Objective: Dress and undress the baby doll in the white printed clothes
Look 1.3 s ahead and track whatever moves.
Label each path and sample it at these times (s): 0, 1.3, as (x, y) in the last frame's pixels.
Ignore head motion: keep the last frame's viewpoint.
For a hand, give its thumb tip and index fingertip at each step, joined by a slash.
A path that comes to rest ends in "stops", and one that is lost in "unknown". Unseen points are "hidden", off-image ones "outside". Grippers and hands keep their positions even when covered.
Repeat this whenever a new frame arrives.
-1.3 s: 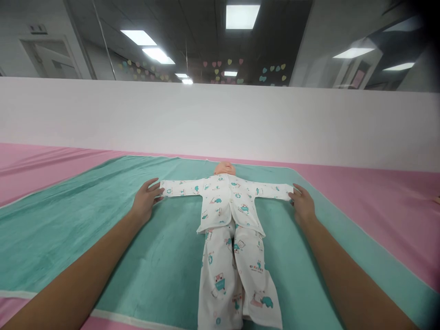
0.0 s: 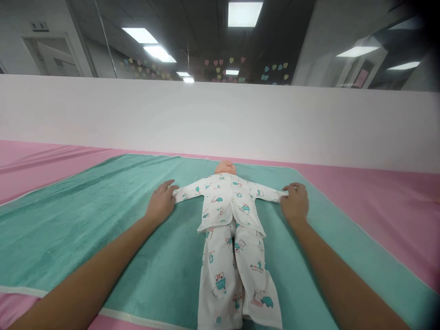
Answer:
left hand: (174, 195)/(179, 189) (205, 239)/(202, 245)
right hand: (286, 196)/(283, 190) (267, 246)/(261, 241)

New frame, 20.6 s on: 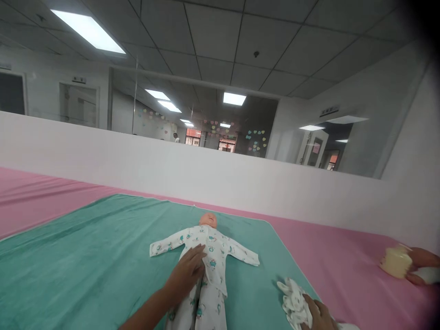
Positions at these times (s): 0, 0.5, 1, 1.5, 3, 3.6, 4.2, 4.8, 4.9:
left hand: (200, 265)/(208, 254) (204, 232)/(208, 229) (202, 234)/(209, 225) (201, 236)/(209, 227) (199, 239)/(207, 238) (200, 243)/(207, 242) (198, 258)/(204, 256) stops

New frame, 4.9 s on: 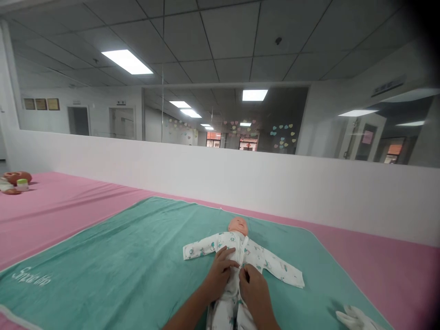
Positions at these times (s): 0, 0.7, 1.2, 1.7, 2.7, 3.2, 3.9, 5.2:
right hand: (243, 271)/(246, 281) (240, 276)/(240, 282) (242, 273)/(239, 278) (243, 276)/(240, 278) (237, 273)/(241, 280) (238, 269)/(239, 277) (243, 269)/(241, 267) (246, 271)/(246, 267)

